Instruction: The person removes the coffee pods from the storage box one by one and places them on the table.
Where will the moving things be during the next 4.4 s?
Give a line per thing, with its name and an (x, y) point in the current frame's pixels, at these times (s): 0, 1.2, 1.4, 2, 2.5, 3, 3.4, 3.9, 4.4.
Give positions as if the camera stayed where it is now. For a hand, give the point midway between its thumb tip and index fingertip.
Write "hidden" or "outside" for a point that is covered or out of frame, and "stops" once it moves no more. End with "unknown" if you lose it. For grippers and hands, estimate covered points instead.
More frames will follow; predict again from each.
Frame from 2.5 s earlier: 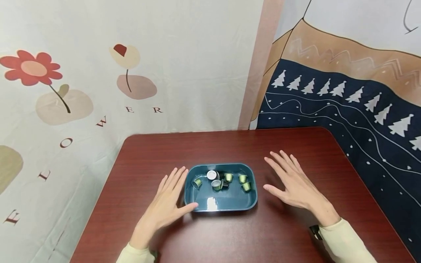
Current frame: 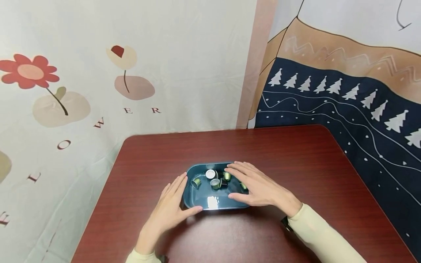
right hand: (222, 184) (218, 186) (217, 186) (215, 187) (214, 188) (216, 189) (217, 189) (217, 187) (219, 181)

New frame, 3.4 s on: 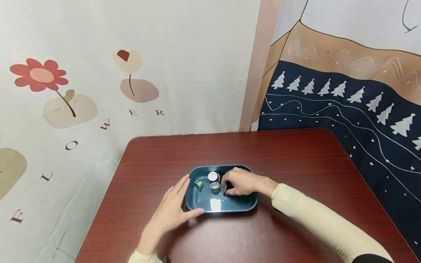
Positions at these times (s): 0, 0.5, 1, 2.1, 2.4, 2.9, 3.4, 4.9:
dark coffee pod with foil lid: (225, 188) (226, 187) (227, 182) (249, 172) (254, 171) (263, 169) (267, 168) (267, 176)
right hand: (219, 190) (218, 188) (221, 183) (242, 175) (247, 173) (255, 171) (259, 170) (260, 179)

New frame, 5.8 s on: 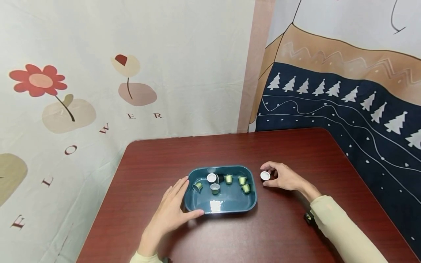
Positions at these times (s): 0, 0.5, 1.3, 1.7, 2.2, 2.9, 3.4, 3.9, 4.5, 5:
right hand: (257, 178) (257, 173) (253, 164) (245, 165) (236, 167) (225, 171) (217, 175) (212, 181) (210, 186) (209, 188)

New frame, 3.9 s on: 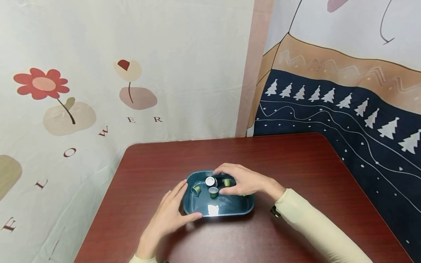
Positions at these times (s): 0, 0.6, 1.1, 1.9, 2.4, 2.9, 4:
right hand: (210, 184) (208, 189) (207, 190) (206, 194) (204, 196) (203, 198) (209, 200)

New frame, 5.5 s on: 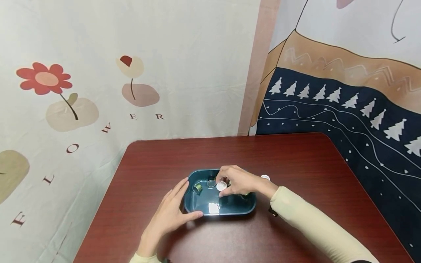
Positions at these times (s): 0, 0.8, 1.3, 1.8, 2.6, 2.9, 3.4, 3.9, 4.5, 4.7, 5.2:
green coffee pod with foil lid: (222, 186) (228, 181) (234, 177) (239, 175) (248, 172) (253, 172) (259, 171) (266, 172) (270, 173) (273, 174) (276, 175)
right hand: (213, 191) (218, 186) (224, 182) (229, 179) (239, 176) (244, 175) (250, 174) (257, 175) (262, 176) (264, 176) (268, 178)

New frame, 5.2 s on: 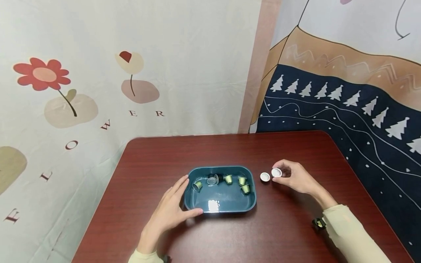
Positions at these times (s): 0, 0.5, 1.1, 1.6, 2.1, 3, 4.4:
right hand: (268, 176) (268, 179) (267, 180) (267, 179) (267, 178) (267, 176) (258, 169)

